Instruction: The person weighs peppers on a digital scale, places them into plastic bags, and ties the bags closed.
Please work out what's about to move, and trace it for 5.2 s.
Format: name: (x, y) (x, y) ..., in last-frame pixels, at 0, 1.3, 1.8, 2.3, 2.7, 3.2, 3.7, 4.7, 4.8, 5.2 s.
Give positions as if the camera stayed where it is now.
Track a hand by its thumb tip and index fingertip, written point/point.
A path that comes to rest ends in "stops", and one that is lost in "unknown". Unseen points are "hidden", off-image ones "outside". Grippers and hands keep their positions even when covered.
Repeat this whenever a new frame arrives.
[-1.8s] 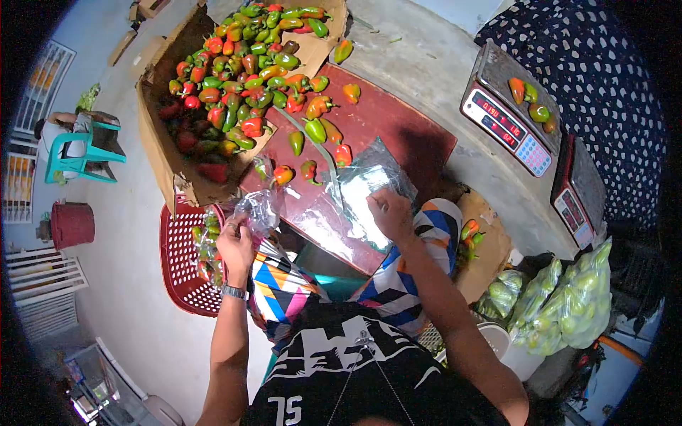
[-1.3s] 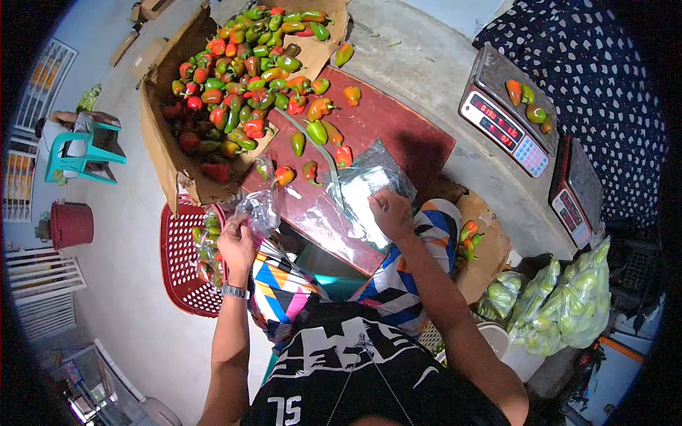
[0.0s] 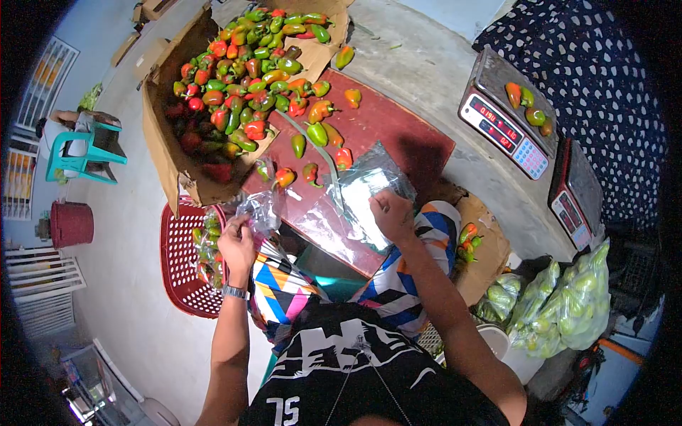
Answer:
oval green pepper: (527, 97) (535, 74) (399, 107) (276, 136) (275, 153) stops
round green-orange pepper: (321, 87) (321, 87) (321, 87) (321, 87) (305, 78) (430, 68) (537, 89) (527, 94) stops
right hand: (372, 199)/(377, 202) (546, 76)/(535, 69) (392, 108)/(390, 103) (284, 114)/(290, 102) (301, 78)/(303, 73) (428, 65)/(423, 63) (528, 89)/(542, 85) (400, 190)/(403, 186) (403, 184)/(406, 180) (394, 181)/(398, 178)

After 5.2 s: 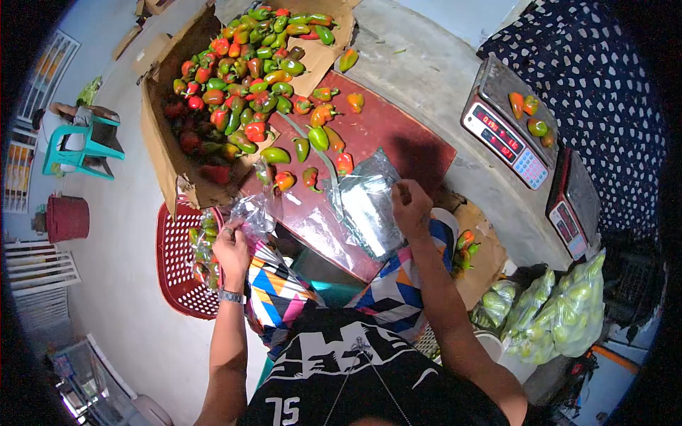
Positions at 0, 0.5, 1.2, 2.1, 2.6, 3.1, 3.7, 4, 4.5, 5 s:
tapered orange-red pepper: (517, 104) (517, 104) (475, 95) (283, 142) stops
wrinkled red-orange pepper: hidden hidden hidden hidden hidden hidden hidden (224, 120) (280, 119) (285, 130)
right hand: (395, 189)/(398, 186) (546, 142)/(553, 141) (483, 92)/(474, 90) (291, 76)/(302, 66) (288, 80)/(302, 73) (267, 84)/(275, 85) (200, 136)/(199, 127) (238, 105)/(213, 110) (291, 98)/(266, 105) (299, 106)/(274, 119)

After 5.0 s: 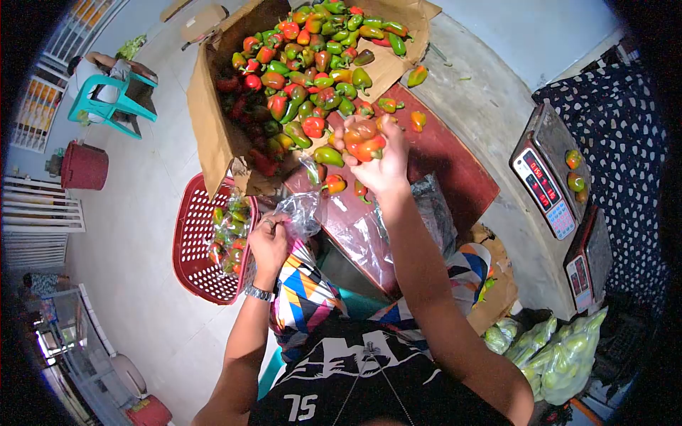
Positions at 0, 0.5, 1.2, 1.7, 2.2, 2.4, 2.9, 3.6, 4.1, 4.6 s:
wrinkled red-orange pepper: (364, 140) (407, 177) (489, 275) hidden hidden hidden hidden hidden hidden hidden
bright red pepper: (253, 82) (253, 82) (253, 82) (253, 82) (253, 82) (253, 82) (253, 82) (250, 83) (339, 117) (564, 163)
right hand: (385, 119)/(354, 124) (434, 170)/(399, 158) (491, 275)/(487, 276) (502, 204)/(503, 215) (289, 155)/(281, 134) (296, 150)/(285, 136) (300, 159)/(287, 136) (248, 94)/(257, 77) (356, 110)/(339, 109) (557, 161)/(571, 165)

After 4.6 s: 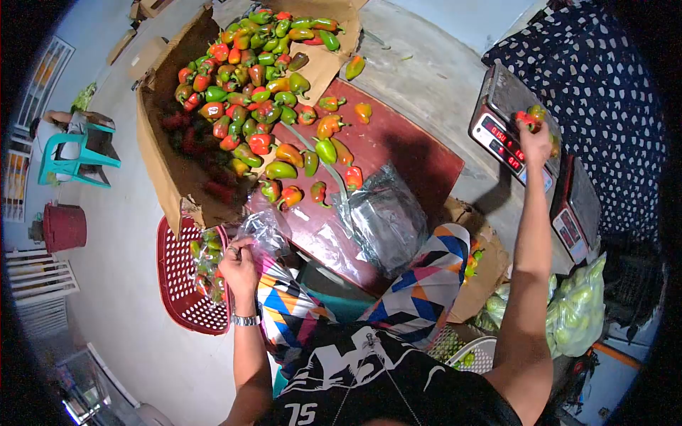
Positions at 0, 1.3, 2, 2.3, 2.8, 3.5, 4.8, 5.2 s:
oval green pepper: (281, 170) (281, 170) (281, 170) (281, 170) (281, 170) (281, 170) (311, 162) (327, 164)
olive-brown pepper: (554, 147) (554, 147) (554, 147) (554, 151) (559, 161) (289, 134) stops
right hand: (518, 121)/(534, 121) (402, 212)/(406, 208) (486, 173)/(491, 170) (548, 154)/(562, 150) (562, 159)/(564, 162) (303, 138)/(307, 128) (319, 151)/(310, 155) (322, 169)/(325, 154)

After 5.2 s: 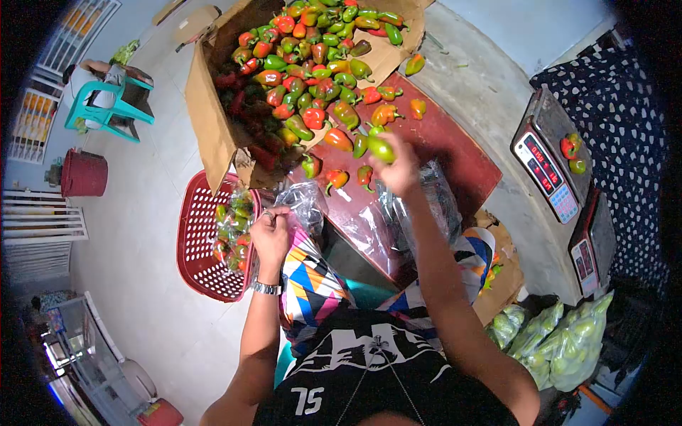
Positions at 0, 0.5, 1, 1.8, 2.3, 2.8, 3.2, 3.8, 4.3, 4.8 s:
oval green pepper: (380, 149) (361, 162) stops
bright green pepper: (376, 132) (379, 137) (453, 139) (582, 179) (584, 182) (584, 182) (584, 182) (583, 179) (415, 149) (391, 147)
right hand: (376, 152)/(381, 139) (382, 144)/(389, 130) (466, 140)/(454, 141) (575, 178)/(584, 185) (548, 198)/(545, 198) (477, 217)/(479, 219) (477, 219)/(479, 219) (581, 177)/(590, 181) (429, 138)/(429, 127) (425, 71)/(419, 72)

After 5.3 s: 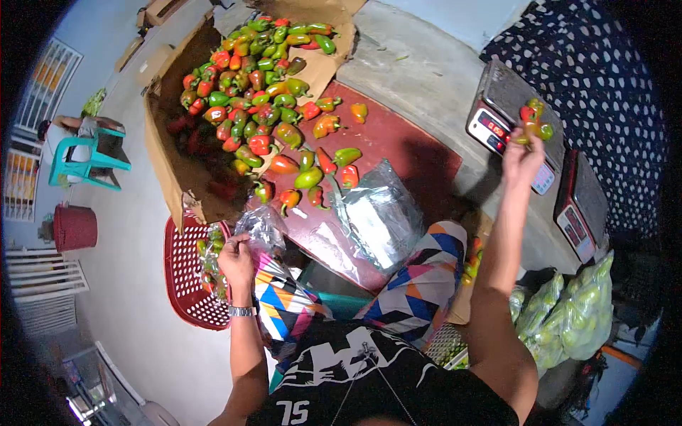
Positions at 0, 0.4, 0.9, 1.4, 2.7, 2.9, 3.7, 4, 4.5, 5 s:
clear plastic bag: (261, 229) (261, 228) (261, 228) (260, 230) (262, 217) (300, 184) (388, 197) (377, 200) (374, 235) (372, 208)
round green pepper: (545, 131) (545, 131) (545, 131) (545, 131) (538, 121) (536, 120) (435, 197) (406, 207) hidden hidden
bright red pepper: (527, 114) (527, 114) (527, 114) (527, 114) (526, 116) (524, 114) (486, 217) (438, 223) (372, 214) (365, 196)
tapered green-orange pepper: (525, 133) (551, 144) (548, 142) (548, 142) hidden hidden (419, 186) (384, 210) hidden hidden
left hand: (241, 245)/(246, 239) (242, 240)/(246, 236) (241, 242)/(245, 237) (241, 242)/(247, 237) (237, 235)/(232, 208) (261, 203)/(262, 155) (364, 206)/(387, 153) (369, 216)/(379, 165) (363, 220)/(372, 176) (347, 207)/(369, 153)
right hand: (531, 132)/(528, 123) (553, 139)/(554, 154) (496, 177)/(495, 177) (413, 201)/(416, 200) (518, 115)/(544, 112) (517, 116)/(539, 107) (509, 219)/(473, 178) (433, 225)/(411, 192) (389, 197)/(372, 193) (382, 231)/(394, 195)

